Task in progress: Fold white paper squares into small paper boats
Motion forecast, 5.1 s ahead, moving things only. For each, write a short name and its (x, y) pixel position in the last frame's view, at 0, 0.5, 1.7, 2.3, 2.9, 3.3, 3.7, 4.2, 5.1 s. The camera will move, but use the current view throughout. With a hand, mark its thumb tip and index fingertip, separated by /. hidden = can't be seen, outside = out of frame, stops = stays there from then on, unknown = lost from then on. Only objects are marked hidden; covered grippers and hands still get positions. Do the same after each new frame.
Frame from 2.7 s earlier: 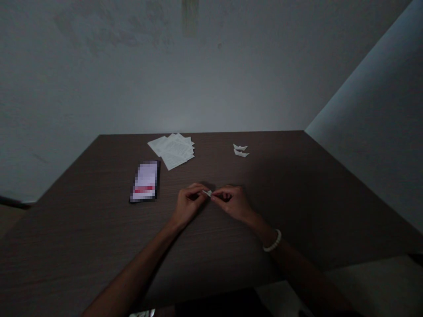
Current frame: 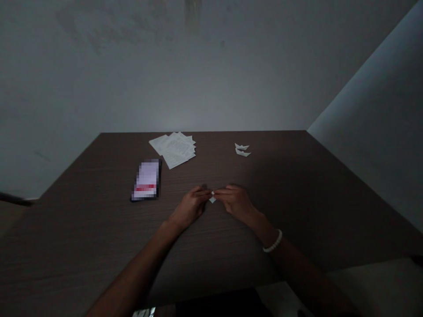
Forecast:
left hand: (203, 201)/(219, 195) (211, 204)/(218, 202) (212, 202)/(215, 203) (212, 206)/(216, 201) (212, 206)/(212, 208) (213, 206)/(212, 208) (215, 210)/(212, 212) (212, 203)/(216, 201) (213, 203)/(215, 199)
right hand: (222, 198)/(210, 199) (222, 199)/(210, 198) (218, 197)/(216, 196) (217, 195)/(216, 194) (217, 196)/(213, 193) (217, 195)/(213, 193) (218, 195)/(213, 191) (217, 194)/(213, 191) (214, 191)/(217, 189)

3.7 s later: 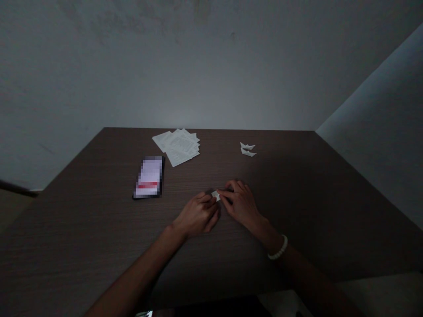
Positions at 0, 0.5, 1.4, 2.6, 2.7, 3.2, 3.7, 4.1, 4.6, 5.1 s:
left hand: (219, 212)/(216, 213) (216, 204)/(220, 202) (217, 204)/(219, 200) (212, 206)/(218, 200) (213, 206)/(219, 200) (214, 198)/(217, 197) (214, 199)/(219, 198) (215, 201)/(221, 201) (217, 201)/(219, 202) (214, 199)/(216, 200)
right hand: (222, 196)/(217, 192) (221, 195)/(216, 191) (218, 191)/(221, 190) (222, 200)/(220, 193) (222, 201)/(220, 192) (219, 196)/(221, 196) (219, 197)/(218, 198) (221, 197)/(221, 199) (219, 199)/(218, 201) (223, 197)/(221, 199)

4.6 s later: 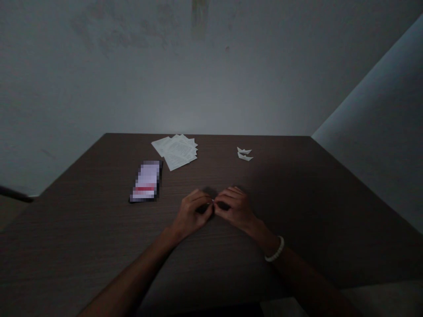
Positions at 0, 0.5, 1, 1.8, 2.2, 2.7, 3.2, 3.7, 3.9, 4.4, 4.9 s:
left hand: (212, 205)/(215, 205) (210, 203)/(212, 203) (205, 201)/(207, 195) (210, 200)/(212, 201) (208, 200)/(211, 201) (207, 200)/(211, 200) (209, 202)/(214, 202) (212, 204)/(214, 202) (209, 200)/(216, 202) (208, 202)/(215, 203) (211, 201)/(211, 202)

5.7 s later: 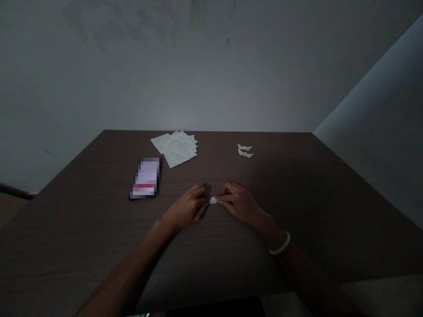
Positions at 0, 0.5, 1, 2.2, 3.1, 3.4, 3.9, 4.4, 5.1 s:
small folded white paper boat: (213, 200) (214, 200) (215, 199) (213, 204) (216, 210) (216, 208) (217, 205) (215, 206) (214, 202)
right hand: (219, 202)/(216, 201) (218, 201)/(216, 197) (215, 200)/(217, 202) (218, 200)/(219, 203) (217, 197)/(216, 196) (220, 195)/(218, 195) (224, 193)/(221, 192) (219, 199)/(217, 200) (222, 200)/(216, 200)

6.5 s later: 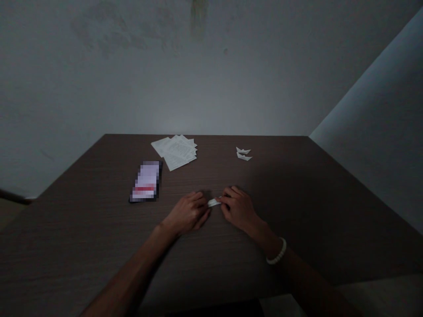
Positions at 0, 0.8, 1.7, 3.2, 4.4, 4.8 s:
left hand: (209, 211)/(206, 213) (210, 214)/(205, 216) (212, 213)/(213, 209) (213, 211)/(214, 208) (213, 202)/(213, 205) (209, 196)/(213, 202)
right hand: (222, 203)/(216, 202) (220, 202)/(218, 202) (218, 202)/(215, 201) (229, 195)/(227, 195) (220, 196)/(218, 199) (220, 195)/(216, 198)

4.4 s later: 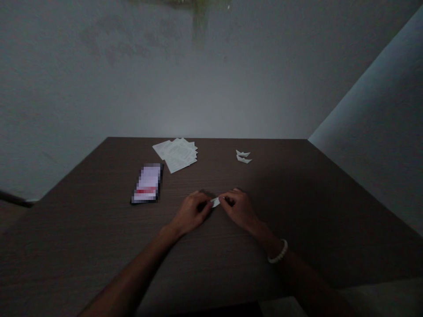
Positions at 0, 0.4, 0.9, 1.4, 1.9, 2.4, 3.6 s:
left hand: (213, 204)/(214, 207) (210, 198)/(213, 204) (210, 200)/(214, 198) (209, 198)/(214, 199) (209, 197)/(213, 202) (209, 198)/(213, 203) (211, 204)/(213, 206)
right hand: (220, 198)/(218, 201) (221, 197)/(216, 200) (223, 194)/(217, 192) (219, 199)/(215, 195) (219, 201)/(215, 196) (218, 202)/(215, 197) (218, 202)/(216, 203)

